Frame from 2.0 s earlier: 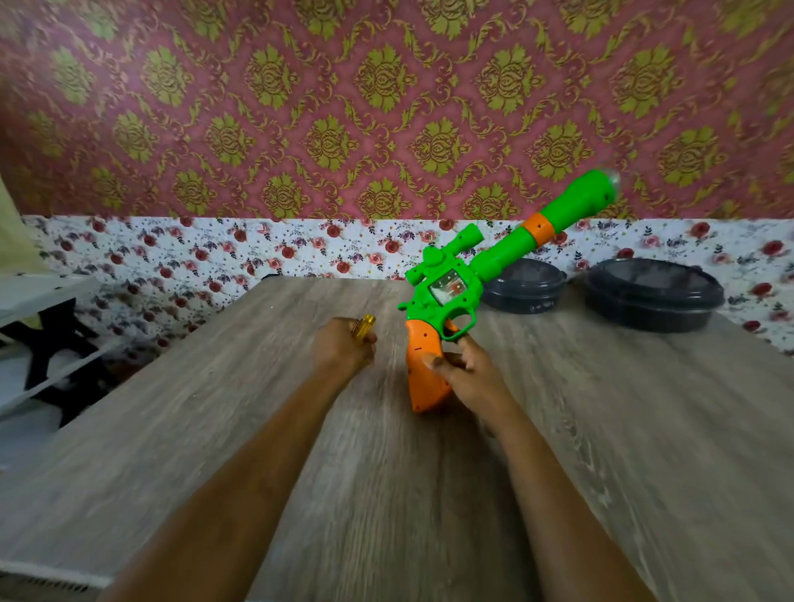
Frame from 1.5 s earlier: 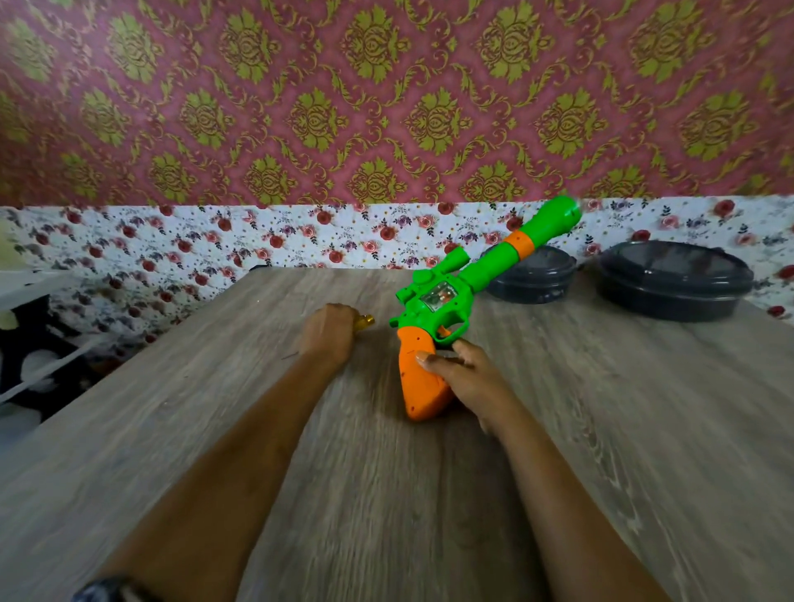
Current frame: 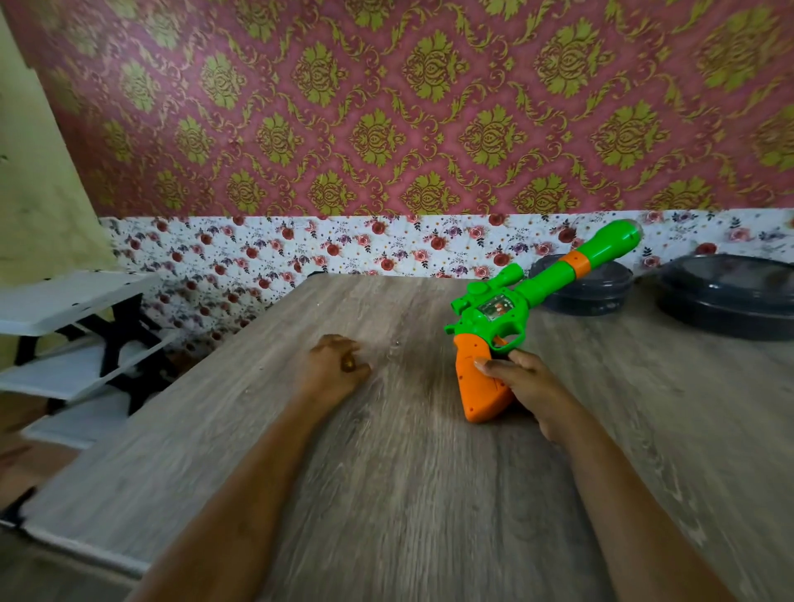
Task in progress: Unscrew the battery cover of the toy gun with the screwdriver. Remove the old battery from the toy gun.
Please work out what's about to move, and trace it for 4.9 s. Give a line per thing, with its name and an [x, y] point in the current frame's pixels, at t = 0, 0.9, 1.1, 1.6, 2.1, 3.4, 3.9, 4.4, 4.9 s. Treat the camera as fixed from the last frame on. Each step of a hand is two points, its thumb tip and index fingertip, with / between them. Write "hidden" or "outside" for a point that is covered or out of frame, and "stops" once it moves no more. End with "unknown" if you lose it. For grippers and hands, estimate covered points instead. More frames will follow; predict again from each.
green and orange toy gun: [504, 307] [533, 276] [539, 272] [540, 281] [540, 281] [533, 283] [529, 276] [546, 278] [595, 303]
yellow screwdriver: [344, 356] [340, 366] [340, 366] [340, 366] [340, 366] [340, 366] [347, 359] [354, 352] [432, 323]
orange battery cover: [476, 380] [476, 380] [476, 380] [472, 372] [467, 374] [441, 327] [438, 334] stops
left hand: [369, 361]/[361, 347] [436, 352]/[444, 342] [491, 373]/[489, 348] [478, 382]/[477, 340] [472, 380]/[472, 333] [423, 325]/[430, 321] [382, 319]/[382, 309] [350, 360]/[339, 356] [427, 301]/[402, 264]
right hand: [477, 361]/[477, 350] [485, 351]/[486, 319] [493, 357]/[492, 320] [482, 360]/[486, 331] [486, 348]/[487, 321] [492, 346]/[491, 325] [491, 340]/[491, 317] [502, 340]/[503, 314] [532, 361]/[538, 331]

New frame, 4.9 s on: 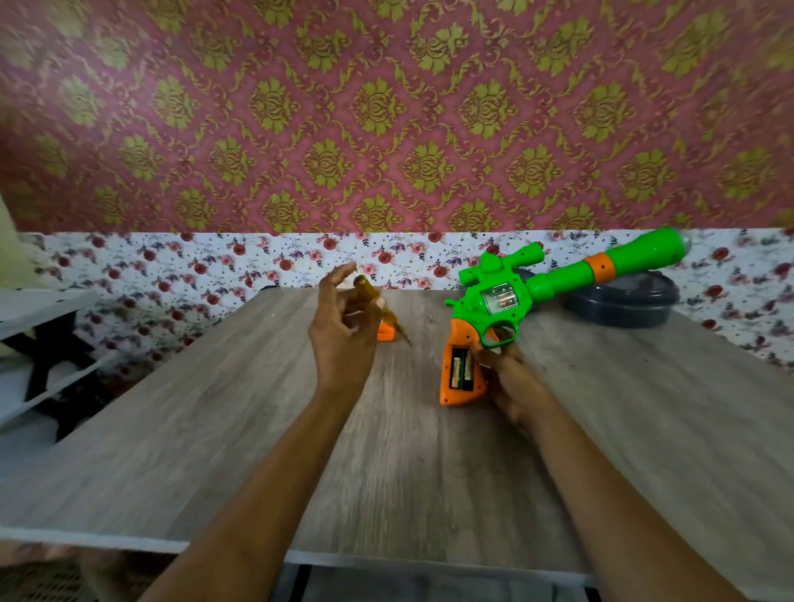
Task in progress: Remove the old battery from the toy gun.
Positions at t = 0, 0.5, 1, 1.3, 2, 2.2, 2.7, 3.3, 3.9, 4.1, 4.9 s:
green and orange toy gun: [507, 297] [510, 304] [496, 302] [495, 300] [499, 302] [498, 303] [488, 299] [492, 306] [496, 306] [485, 304] [493, 303]
yellow screwdriver: [382, 309] [434, 331] [445, 338] [447, 339] [449, 345] [446, 348] [422, 338] [425, 339] [384, 328] [422, 349] [390, 356]
black and gold AA battery: [469, 369] [469, 369] [469, 369] [469, 369] [469, 369] [469, 369] [469, 369] [463, 370] [461, 365] [461, 365] [394, 357]
left hand: [378, 295]/[357, 266] [427, 334]/[422, 315] [444, 344]/[439, 319] [442, 343]/[437, 324] [458, 351]/[439, 335] [458, 352]/[437, 337] [422, 322]/[407, 325] [411, 317]/[399, 326] [395, 319]/[391, 319] [430, 346]/[434, 338] [401, 355]/[394, 345]
right hand: [463, 345]/[468, 323] [468, 344]/[464, 331] [473, 335]/[465, 327] [471, 334]/[462, 326] [471, 337]/[463, 329] [469, 336]/[462, 330] [462, 337]/[457, 326] [462, 338]/[458, 332] [466, 337]/[461, 330] [459, 338]/[454, 332] [463, 334]/[462, 331]

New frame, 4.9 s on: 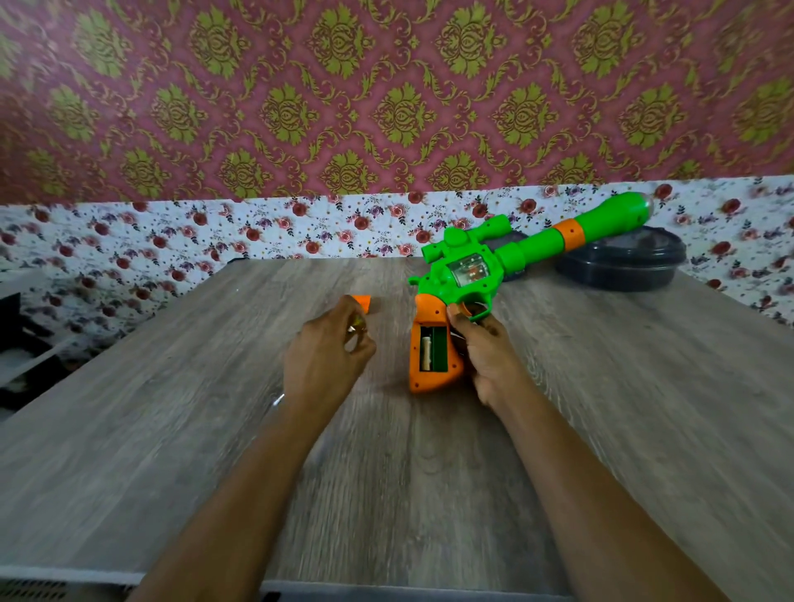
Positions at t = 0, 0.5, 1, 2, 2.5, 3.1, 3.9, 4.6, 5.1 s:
green and orange toy gun: [476, 268] [477, 268] [462, 267] [476, 271] [479, 275] [490, 280] [466, 255] [482, 264] [487, 269]
yellow screwdriver: [351, 335] [288, 385] [347, 281] [384, 320] [422, 345] [398, 337] [319, 411] [357, 338] [359, 321]
black and gold AA battery: [361, 335] [360, 337] [366, 320] [357, 322] stops
black and gold AA battery: [426, 353] [426, 353] [426, 353] [426, 353] [429, 347] [433, 341] [419, 348] [380, 323] [371, 331]
left hand: [369, 333]/[360, 322] [353, 332]/[345, 336] [354, 280]/[351, 288] [369, 293]/[371, 276] [453, 347]/[422, 325] [425, 331]/[407, 316] [433, 355]/[403, 352] [378, 338]/[359, 342] [372, 330]/[349, 331]

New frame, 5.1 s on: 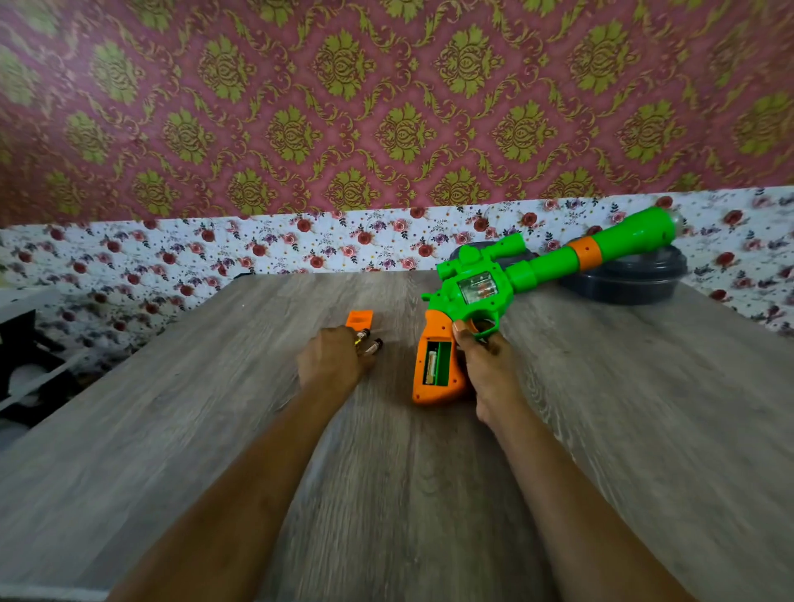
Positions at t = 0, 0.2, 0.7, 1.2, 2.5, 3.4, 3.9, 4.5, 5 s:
green and orange toy gun: [485, 287] [483, 286] [473, 263] [372, 288] [476, 282] [447, 298] [446, 301] [428, 328] [407, 386]
yellow screwdriver: [360, 338] [356, 338] [355, 415] [366, 423] [365, 340] [240, 308] [255, 338] [246, 345] [246, 345]
left hand: [373, 347]/[351, 347] [376, 339]/[354, 351] [395, 380]/[409, 366] [399, 376]/[415, 365] [379, 344]/[363, 342] [243, 326]/[241, 314] [235, 358]/[251, 351] [346, 340]/[344, 314] [356, 408]/[361, 388]
right hand: [455, 321]/[456, 316] [453, 322]/[453, 318] [444, 308]/[449, 296] [381, 341]/[390, 307] [454, 318]/[453, 315] [433, 337]/[430, 339] [435, 339]/[431, 344] [406, 366]/[403, 378] [380, 423]/[380, 428]

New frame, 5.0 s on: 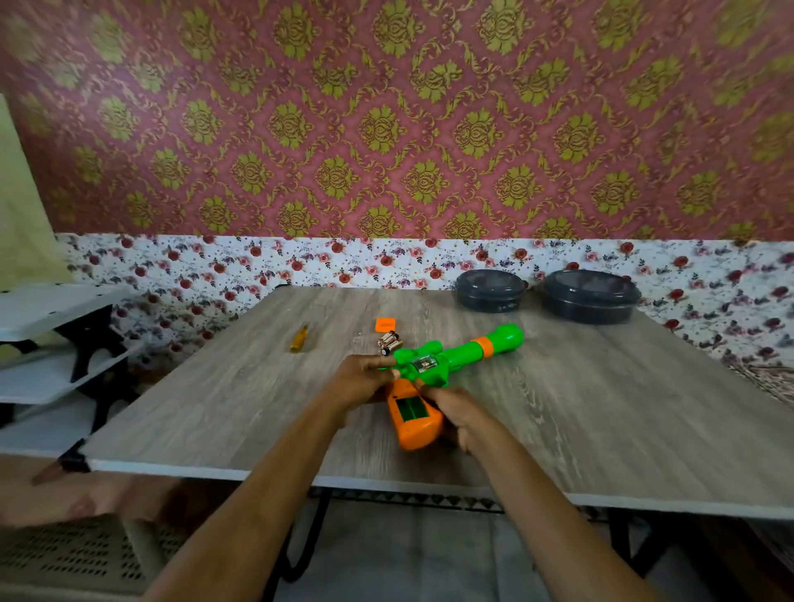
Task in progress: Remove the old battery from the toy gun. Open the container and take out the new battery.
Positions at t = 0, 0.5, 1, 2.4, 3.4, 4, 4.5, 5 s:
large clear round container: [589, 305] [589, 305] [589, 305] [621, 362] [624, 408] [626, 399] [617, 391] [606, 395]
large dark round lid: [591, 285] [591, 285] [591, 285] [627, 331] [637, 374] [648, 362] [622, 259] [575, 312]
left hand: [396, 376]/[397, 365] [380, 373]/[386, 368] [544, 335]/[541, 334] [616, 359]/[622, 334] [627, 417]/[659, 381] [636, 387]/[651, 359] [608, 267]/[598, 258] [551, 317]/[542, 310]
right hand: [411, 387]/[412, 389] [440, 370]/[463, 374] [618, 354]/[645, 340] [644, 378]/[672, 360] [621, 431]/[710, 398] [622, 428]/[707, 399] [682, 387]/[736, 376] [692, 394]/[708, 369]

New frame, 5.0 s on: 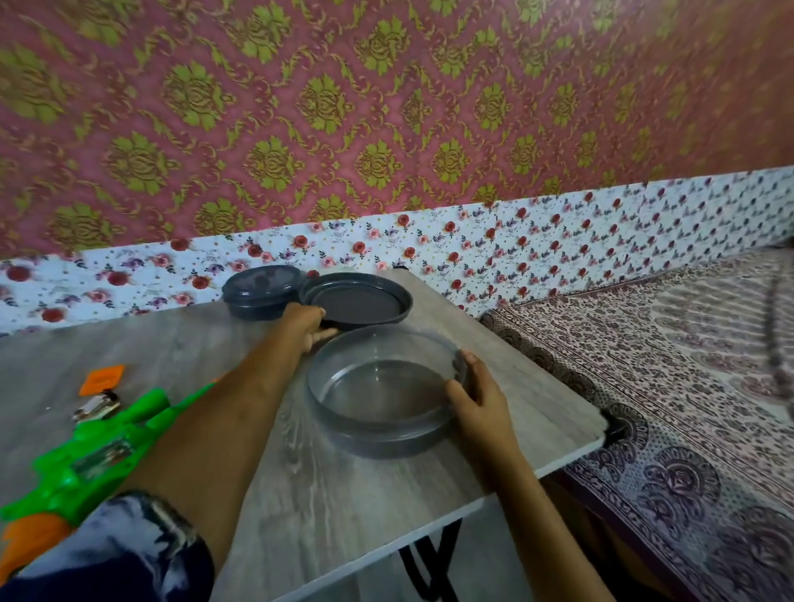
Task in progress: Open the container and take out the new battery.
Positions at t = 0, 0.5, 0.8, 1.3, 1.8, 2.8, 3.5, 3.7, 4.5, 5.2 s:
black and gold AA battery: [93, 405] [93, 405] [93, 405] [93, 405] [71, 397] [18, 380] [361, 382] [372, 399] stops
black and gold AA battery: [103, 412] [103, 412] [103, 412] [103, 412] [94, 418] hidden hidden hidden [405, 402] [405, 402]
black and gold AA battery: [98, 408] [98, 408] [98, 408] [98, 408] [92, 403] [22, 385] [361, 391] [370, 407] [366, 413] [366, 413]
large dark round lid: [355, 300] [365, 314] [364, 314] [364, 314] [364, 314] [364, 314] [364, 314] [364, 314] [376, 311] [367, 290]
left hand: [324, 315]/[318, 307] [329, 331]/[330, 335] [295, 331]/[296, 330] outside [91, 398]/[97, 399] [18, 387]/[20, 391] [347, 385]/[346, 382] [360, 404]/[350, 396] [353, 325]/[358, 319] [346, 292]/[345, 284]
right hand: [445, 378]/[458, 344] [442, 376]/[455, 344] [399, 368]/[423, 330] [83, 387]/[110, 365] [61, 441]/[110, 398] [67, 402]/[115, 373] [385, 400]/[395, 372] [391, 406]/[395, 383] [443, 350]/[438, 340] [451, 348]/[439, 335]

